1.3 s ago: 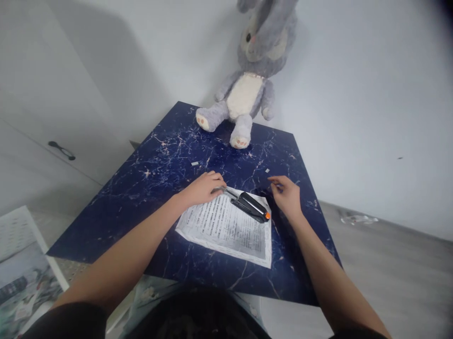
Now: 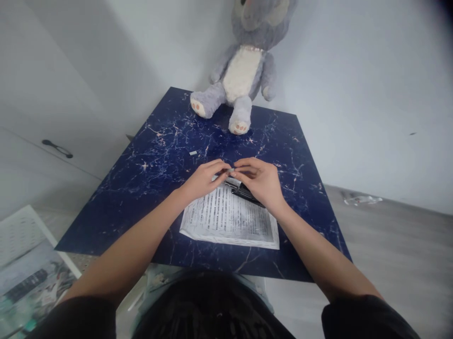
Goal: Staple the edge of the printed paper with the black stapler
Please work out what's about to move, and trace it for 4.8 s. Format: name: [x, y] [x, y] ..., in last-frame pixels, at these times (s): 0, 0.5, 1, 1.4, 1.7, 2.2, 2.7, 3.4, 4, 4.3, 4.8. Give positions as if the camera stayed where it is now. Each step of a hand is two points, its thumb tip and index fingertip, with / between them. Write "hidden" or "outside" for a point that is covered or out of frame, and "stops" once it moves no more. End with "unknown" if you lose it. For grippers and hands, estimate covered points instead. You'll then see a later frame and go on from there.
black stapler: [246, 193] [252, 192] [250, 191] [252, 191] [252, 192] [251, 192] [249, 192] [285, 177] [283, 188] [281, 189] [281, 193]
printed paper: [230, 217] [230, 217] [230, 217] [230, 217] [230, 217] [230, 217] [230, 217] [230, 217] [228, 200] [226, 199] [224, 198]
left hand: [229, 174]/[233, 172] [229, 185]/[231, 183] [230, 187]/[233, 186] [225, 186]/[231, 185] [224, 183]/[229, 181] [230, 185]/[231, 184] [233, 187]/[234, 188] [227, 178]/[228, 181] [223, 173]/[226, 174] stops
right hand: [235, 171]/[237, 168] [265, 182]/[259, 181] [262, 186]/[255, 185] [250, 196]/[248, 184] [250, 195]/[248, 186] [249, 194]/[248, 189] [244, 194]/[245, 192] [284, 180]/[284, 176] [278, 191]/[274, 185] [278, 193]/[273, 186] [277, 196]/[275, 191]

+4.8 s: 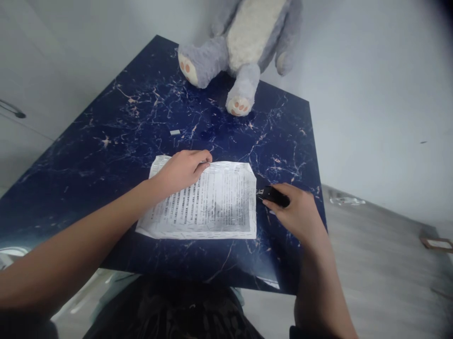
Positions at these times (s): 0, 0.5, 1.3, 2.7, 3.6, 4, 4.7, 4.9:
black stapler: [273, 196] [273, 199] [265, 192] [257, 192] [259, 191] [255, 191] [274, 185] [273, 184]
right hand: [268, 199]/[266, 193] [267, 200]/[265, 195] [257, 194]/[258, 184] [253, 192]/[248, 185] [252, 192]/[248, 185] [253, 193]/[249, 184] [269, 184]/[270, 177] [268, 184]/[268, 178]

